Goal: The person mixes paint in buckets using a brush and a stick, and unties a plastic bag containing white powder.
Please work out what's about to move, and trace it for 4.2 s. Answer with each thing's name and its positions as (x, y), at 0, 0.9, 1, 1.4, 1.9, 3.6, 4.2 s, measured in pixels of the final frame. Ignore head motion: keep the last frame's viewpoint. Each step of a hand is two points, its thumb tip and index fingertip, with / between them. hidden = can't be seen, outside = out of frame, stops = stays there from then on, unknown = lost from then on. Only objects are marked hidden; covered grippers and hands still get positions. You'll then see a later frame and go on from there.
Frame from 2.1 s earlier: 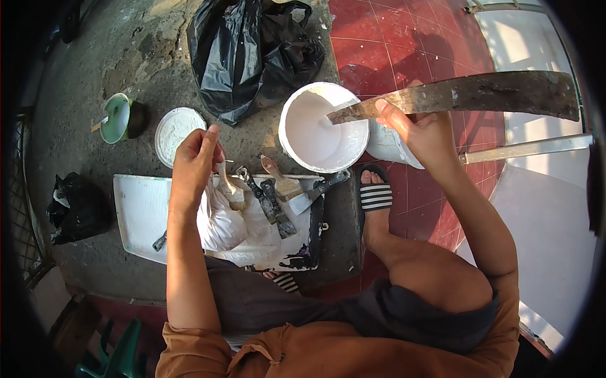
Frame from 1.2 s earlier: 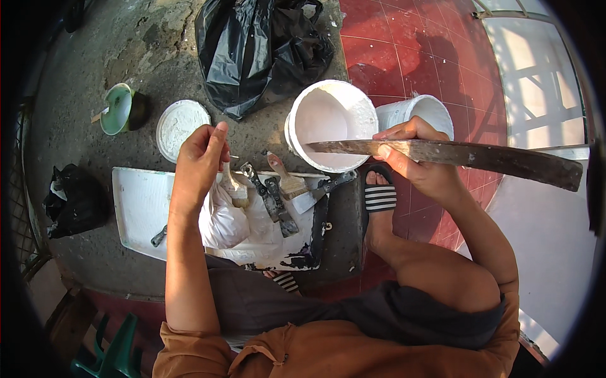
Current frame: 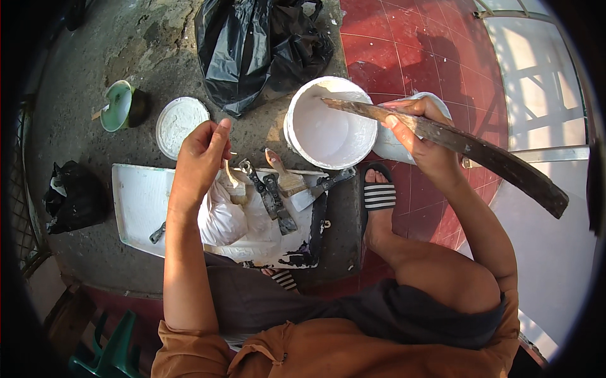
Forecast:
right hand: (389, 120)/(402, 116) (384, 139)/(391, 131) (396, 139)/(403, 130) (379, 128)/(388, 122) (377, 125)/(384, 117) (387, 137)/(395, 132) (397, 130)/(404, 124)

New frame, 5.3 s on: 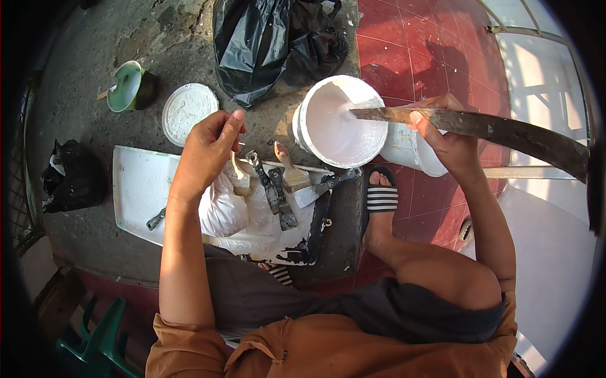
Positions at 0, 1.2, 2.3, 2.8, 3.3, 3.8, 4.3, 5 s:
long wooden stirring stick: (456, 121) (457, 117) (458, 131) (443, 135) (456, 130) (453, 130) (450, 136) (458, 121)
left hand: (242, 112)/(244, 134) (248, 145)/(238, 149) (248, 149)/(239, 152) stops
right hand: (414, 120)/(419, 113) (410, 118)/(415, 112) (411, 121)/(419, 114) (394, 121)/(399, 114) (411, 121)/(415, 118) (437, 121)/(444, 117) (420, 130)/(427, 123) (432, 116)/(438, 112)

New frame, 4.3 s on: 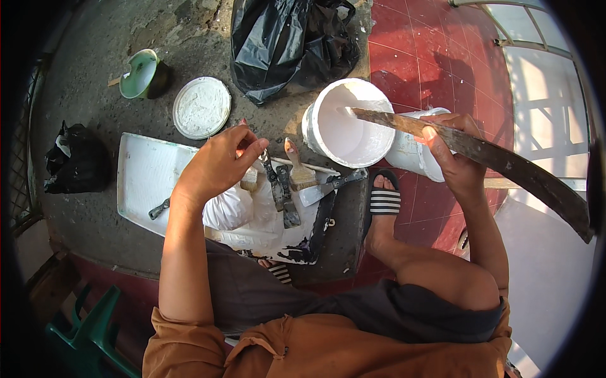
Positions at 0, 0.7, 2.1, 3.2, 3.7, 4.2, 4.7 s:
long wooden stirring stick: (454, 140) (462, 127) (455, 144) (465, 145) (506, 132) (551, 174) (505, 132)
right hand: (427, 133)/(434, 127) (438, 121)/(444, 118) (437, 138)/(441, 134) (446, 139)/(452, 133) (530, 135)/(521, 136) (565, 171)/(558, 172) (492, 123)/(491, 127)

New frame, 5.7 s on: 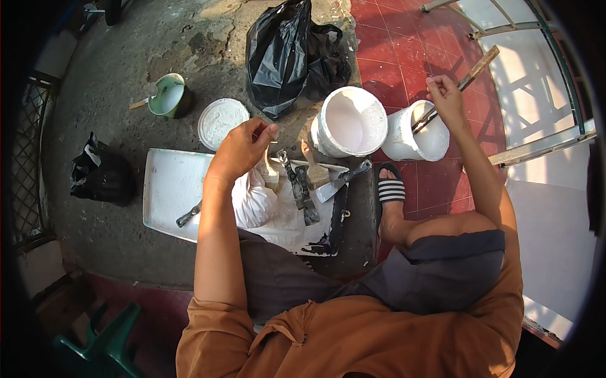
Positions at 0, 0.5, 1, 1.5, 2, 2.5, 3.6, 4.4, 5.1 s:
white bucket of pinkish paint: (350, 123) (350, 123) (350, 123) (350, 123) (350, 123) (350, 123) (343, 125) (381, 106) hidden
wide wooden-handled paintbrush: (313, 166) (313, 166) (313, 175) (318, 178) (346, 185) (339, 190) (327, 205) (338, 213) (402, 226)
left hand: (276, 128)/(265, 134) (257, 113)/(251, 127) (258, 112)/(250, 127) (273, 106)/(269, 116) (269, 114)/(263, 127) (299, 126)/(297, 136) (370, 87)/(349, 96) (386, 112)/(356, 110) outside/(265, 69)
right hand: (427, 81)/(427, 83) (308, 146)/(304, 137) (322, 164)/(313, 155) (349, 177)/(345, 168) (378, 183)/(382, 180) (363, 205)/(363, 196) (344, 234)/(344, 224) (347, 242)/(344, 232) (438, 262)/(418, 250)

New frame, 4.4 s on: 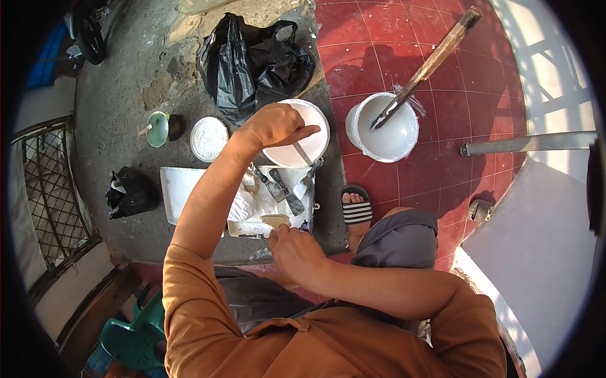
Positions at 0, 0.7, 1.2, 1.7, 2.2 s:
white bucket of pinkish paint: (295, 135) (105, 252) hidden outside outside
wide wooden-handled paintbrush: (276, 223) (282, 263) hidden hidden hidden
left hand: (317, 129)/(288, 131) (115, 214)/(143, 229) (65, 332)/(89, 329) unknown
right hand: (280, 247)/(281, 238) (323, 287)/(316, 270) outside outside outside

